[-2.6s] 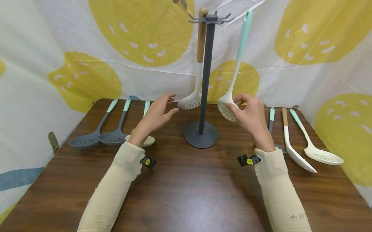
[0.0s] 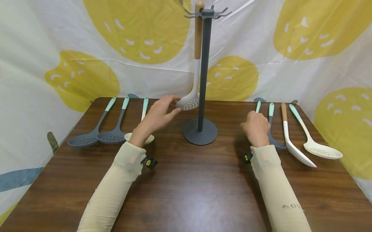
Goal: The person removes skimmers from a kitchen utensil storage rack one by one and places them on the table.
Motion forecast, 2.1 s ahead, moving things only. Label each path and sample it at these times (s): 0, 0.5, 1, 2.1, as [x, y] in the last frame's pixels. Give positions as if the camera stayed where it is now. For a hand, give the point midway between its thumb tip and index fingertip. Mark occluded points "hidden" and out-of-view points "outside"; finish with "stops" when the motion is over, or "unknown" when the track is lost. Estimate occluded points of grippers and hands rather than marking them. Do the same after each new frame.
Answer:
cream skimmer with mint handle: [256, 117] [256, 119] [249, 122] [250, 121]
right hand: [239, 125] [235, 127] [231, 134] [227, 130]

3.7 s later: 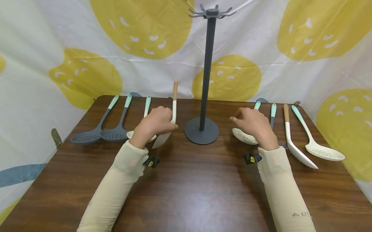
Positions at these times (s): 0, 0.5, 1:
white skimmer with wooden handle: [174, 118] [169, 124] [169, 124]

